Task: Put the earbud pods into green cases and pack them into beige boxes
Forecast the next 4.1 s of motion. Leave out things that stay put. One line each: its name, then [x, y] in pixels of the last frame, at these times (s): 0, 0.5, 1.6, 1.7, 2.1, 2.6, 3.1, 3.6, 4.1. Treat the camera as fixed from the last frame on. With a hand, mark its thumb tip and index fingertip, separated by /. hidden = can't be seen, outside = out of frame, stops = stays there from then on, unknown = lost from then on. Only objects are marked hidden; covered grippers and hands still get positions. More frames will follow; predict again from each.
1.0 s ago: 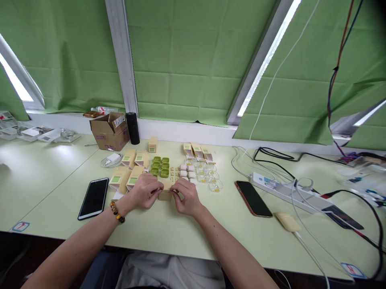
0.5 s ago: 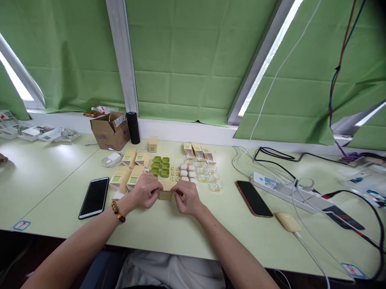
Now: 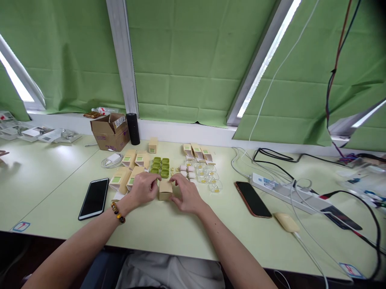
small beige box: [165, 190] [167, 187] [168, 180] [168, 180] [169, 178] [169, 179] [170, 178] [168, 175] [169, 145]
left hand: [155, 183]/[160, 182] [156, 180]/[161, 178] [169, 189]/[166, 169] [168, 188]/[166, 169] [167, 186]/[164, 167] [167, 186]/[164, 168] [167, 184]/[162, 163] [169, 179]/[169, 165] [166, 150]/[169, 141]
right hand: [172, 197]/[170, 183] [170, 189]/[175, 177] [176, 179]/[174, 171] [176, 179]/[174, 172] [172, 184]/[174, 166] [178, 178]/[172, 175] [176, 180]/[172, 172] [174, 181]/[175, 170] [174, 180]/[177, 171]

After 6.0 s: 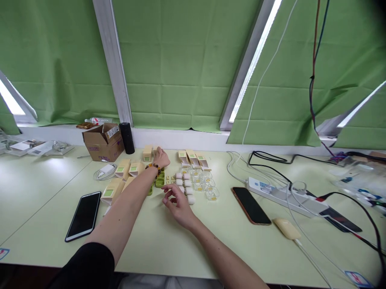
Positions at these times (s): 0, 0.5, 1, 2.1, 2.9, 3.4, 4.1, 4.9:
green case: [149, 191] [149, 191] [149, 191] [149, 191] [153, 192] [164, 190] stops
left hand: [168, 162]/[164, 150] [168, 161]/[163, 150] [180, 172]/[182, 165] [143, 188]/[145, 188] [147, 192]/[147, 197] [157, 193]/[159, 198] [156, 191]/[164, 185] [165, 195]/[163, 187]
right hand: [163, 199]/[162, 191] [163, 199]/[162, 190] [158, 214]/[157, 216] [158, 216]/[158, 218] [163, 201]/[164, 193] [164, 198]/[167, 185] [166, 195]/[170, 181] [175, 183]/[169, 195]

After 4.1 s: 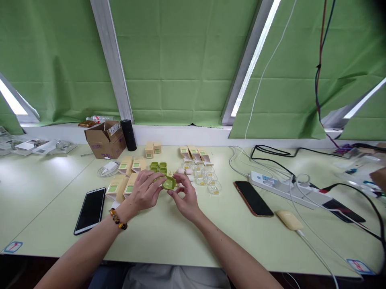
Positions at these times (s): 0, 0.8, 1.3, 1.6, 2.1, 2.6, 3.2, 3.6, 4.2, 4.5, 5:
green case: [169, 183] [170, 185] [170, 185] [169, 182] [166, 182] [162, 176] [162, 175] [161, 175] [159, 174] [161, 175] [165, 177]
small gold ring fitting: [170, 191] [170, 191] [170, 191] [170, 191] [170, 191] [170, 191] [170, 189] [170, 189] [179, 180] [181, 179] [178, 176]
left hand: [160, 186]/[167, 180] [168, 190]/[166, 182] [167, 188]/[165, 181] [165, 188]/[168, 175] [166, 187]/[167, 176] [162, 181]/[160, 169] [163, 182]/[163, 168] [158, 176]/[163, 168] [156, 171]/[162, 171] [157, 173]/[163, 170] [162, 180]/[164, 169]
right hand: [169, 190]/[173, 176] [178, 178]/[172, 189] [177, 181]/[172, 185] [175, 182]/[173, 184] [167, 189]/[171, 186] [176, 183]/[175, 184] [172, 191]/[171, 195] [174, 189]/[171, 192] [181, 176]/[184, 176] stops

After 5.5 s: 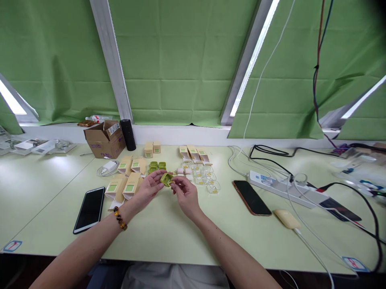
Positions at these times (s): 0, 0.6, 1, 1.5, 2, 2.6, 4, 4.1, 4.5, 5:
small gold ring fitting: [172, 180] [172, 182] [172, 183] [172, 185] [167, 182] [162, 179] [165, 184] [165, 184] hidden hidden
left hand: [165, 185]/[167, 172] [167, 188]/[168, 174] [168, 190]/[169, 175] [170, 192]/[170, 177] [171, 194]/[170, 178] [168, 186]/[164, 173] [164, 181]/[164, 184] [163, 181]/[164, 184] [162, 179]/[162, 182] [159, 177]/[161, 173]
right hand: [172, 183]/[171, 181] [174, 184]/[169, 181] [174, 184]/[170, 182] [173, 185]/[169, 184] [173, 186]/[170, 187] [172, 189]/[172, 174] [171, 189]/[170, 178] [171, 189]/[170, 178] [172, 188]/[171, 177] [174, 186]/[173, 174]

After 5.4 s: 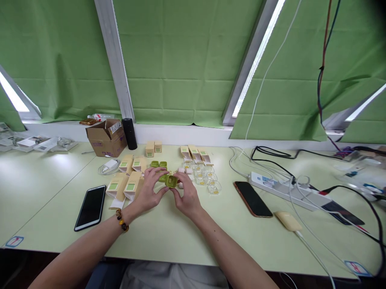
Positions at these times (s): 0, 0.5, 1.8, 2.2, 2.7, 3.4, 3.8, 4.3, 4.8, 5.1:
green case: [171, 181] [170, 181] [170, 182] [171, 181] [173, 177] [173, 184] [171, 183] [170, 181] [164, 175] [163, 174]
small gold ring fitting: hidden hidden hidden hidden hidden [174, 181] [171, 180] [165, 181] hidden hidden
right hand: [174, 187]/[173, 174] [174, 188]/[169, 181] [174, 187]/[168, 182] [175, 188]/[166, 183] [176, 184]/[175, 177] [179, 174]/[174, 188] [177, 176]/[173, 190] [174, 180]/[172, 188] [191, 172]/[190, 169] [197, 189]/[193, 181]

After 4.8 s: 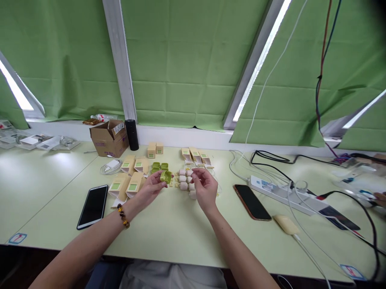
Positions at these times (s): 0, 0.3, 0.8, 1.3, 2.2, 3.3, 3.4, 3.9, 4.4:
white earbud pod: [193, 195] [193, 195] [193, 194] [178, 170] [176, 177] [174, 180] stops
right hand: [193, 173]/[191, 171] [198, 191]/[194, 183] [198, 196]/[192, 193] [180, 173]/[180, 167] [179, 178]/[179, 171] [174, 180]/[171, 177] [173, 180]/[171, 178] [172, 180]/[169, 180] [171, 179]/[169, 183]

